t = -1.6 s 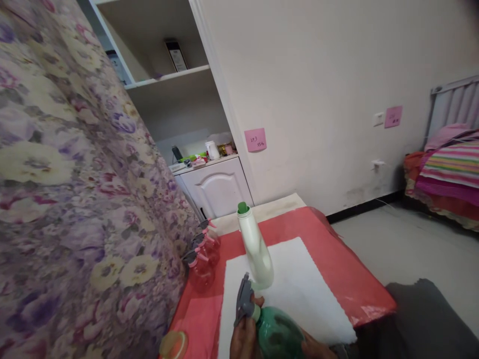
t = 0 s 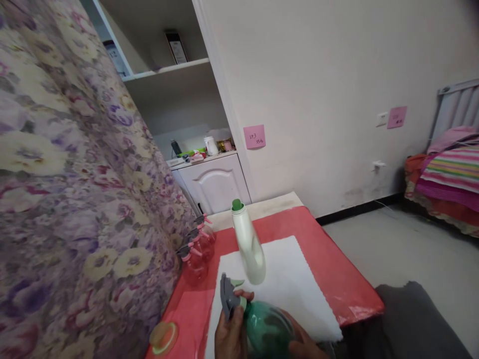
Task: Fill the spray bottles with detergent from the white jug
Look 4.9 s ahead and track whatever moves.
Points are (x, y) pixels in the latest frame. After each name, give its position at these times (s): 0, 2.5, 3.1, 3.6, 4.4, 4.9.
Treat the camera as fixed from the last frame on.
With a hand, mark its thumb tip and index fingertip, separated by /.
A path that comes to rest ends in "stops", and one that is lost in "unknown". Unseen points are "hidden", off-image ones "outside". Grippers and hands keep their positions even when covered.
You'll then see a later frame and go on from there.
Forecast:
green translucent spray bottle: (268, 328) (280, 308) (246, 303) (248, 294) (249, 295) (248, 284)
gray and green spray head with tube: (230, 296) (189, 306) stops
white detergent jug with green spout: (249, 243) (249, 243) (249, 243) (246, 240) (267, 244) (294, 270)
left hand: (240, 305)/(239, 293) (219, 314)/(212, 310) (246, 311)/(235, 285) (247, 306)/(238, 281) (248, 309)/(239, 281) (248, 294)/(240, 272)
right hand: (296, 351)/(270, 311) (299, 324)/(286, 298) (269, 323)/(265, 294) (243, 265)/(247, 253) (267, 240)/(275, 258) (299, 266)/(309, 289)

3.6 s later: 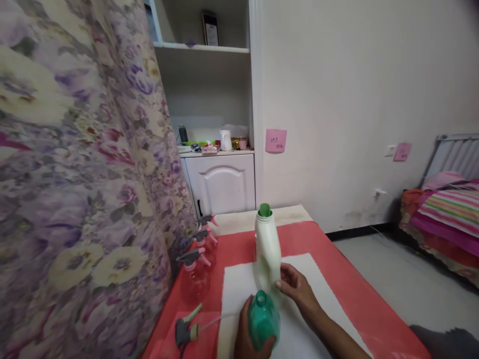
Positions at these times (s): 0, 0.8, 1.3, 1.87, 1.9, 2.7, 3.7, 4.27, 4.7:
green translucent spray bottle: (264, 320) (266, 322) (266, 307) (267, 310) (266, 311) (263, 313) stops
white detergent jug with green spout: (268, 251) (295, 260) (330, 295) (333, 300) (333, 300) (341, 309) (350, 299) (348, 291) (347, 288)
left hand: (265, 338)/(251, 301) (266, 342)/(252, 301) (266, 321)/(254, 290) (269, 294)/(271, 283) stops
right hand: (277, 283)/(274, 268) (307, 255)/(315, 279) (351, 293)/(361, 324) (367, 308)/(365, 337) (367, 307)/(367, 339) (329, 290)/(342, 298) (322, 290)/(340, 289) (320, 285)/(341, 279) (321, 283)/(341, 278)

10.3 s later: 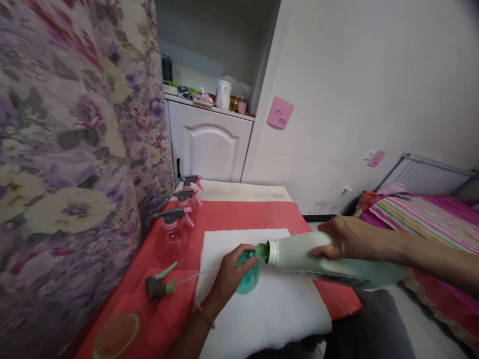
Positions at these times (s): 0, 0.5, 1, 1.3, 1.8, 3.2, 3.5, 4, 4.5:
white detergent jug with green spout: (329, 258) (330, 258) (330, 258) (330, 258) (330, 258) (329, 266) (321, 271) (273, 223) (265, 225)
left hand: (256, 259)/(258, 254) (257, 258)/(257, 253) (256, 259)/(258, 253) (257, 259)/(258, 253) (257, 259)/(258, 253) (255, 259)/(256, 253) (255, 260)/(257, 252) (251, 263)/(254, 251) (251, 271)/(251, 249)
right hand: (312, 252)/(331, 250) (313, 252)/(331, 250) (312, 253)/(331, 251) (313, 253)/(332, 251) (313, 253)/(332, 250) (315, 257)/(331, 256) (317, 254)/(328, 258) (303, 209)/(297, 233) (297, 225)/(291, 234)

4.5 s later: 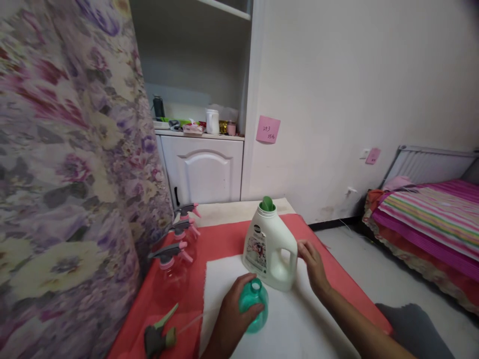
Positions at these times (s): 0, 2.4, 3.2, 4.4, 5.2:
green translucent spray bottle: (254, 306) (313, 322) (311, 321) stops
gray and green spray head with tube: (157, 339) (183, 334) (227, 310) hidden (335, 254)
white detergent jug with green spout: (269, 247) (278, 241) stops
left hand: (260, 306)/(257, 277) (190, 335)/(186, 334) (225, 327)/(224, 302) unknown
right hand: (302, 244)/(298, 254) (320, 347)/(310, 296) stops

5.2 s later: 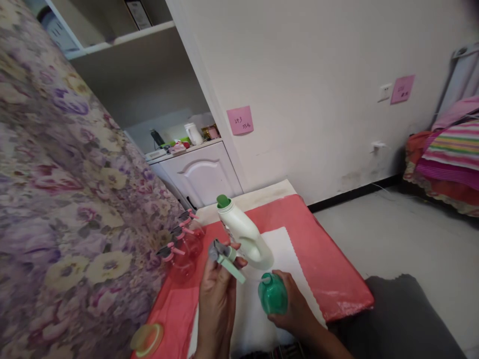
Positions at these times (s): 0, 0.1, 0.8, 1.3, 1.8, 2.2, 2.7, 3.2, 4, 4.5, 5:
green translucent spray bottle: (272, 294) (272, 294) (276, 296) (274, 295) (275, 297) (275, 296) (276, 296) (275, 298) (279, 314) (281, 316) (270, 309)
gray and green spray head with tube: (224, 254) (232, 256) (264, 271) (263, 272) (265, 274) (265, 272) (265, 273) (264, 275) (250, 272) (249, 271) (234, 271)
left hand: (230, 262)/(226, 247) (238, 263)/(234, 249) (270, 282)/(264, 268) (272, 282)/(266, 268) (271, 283)/(272, 274) (270, 284)/(270, 272) (271, 280)/(267, 269) (268, 282)/(267, 271) (256, 281)/(263, 277) (256, 283)/(264, 282) (243, 280)/(251, 276)
right hand: (276, 316)/(274, 275) (276, 316)/(274, 274) (274, 318)/(273, 274) (274, 316)/(273, 275) (274, 317)/(272, 276) (273, 316)/(269, 276) (272, 316)/(267, 280) (272, 317)/(274, 273) (291, 319)/(272, 295) unknown

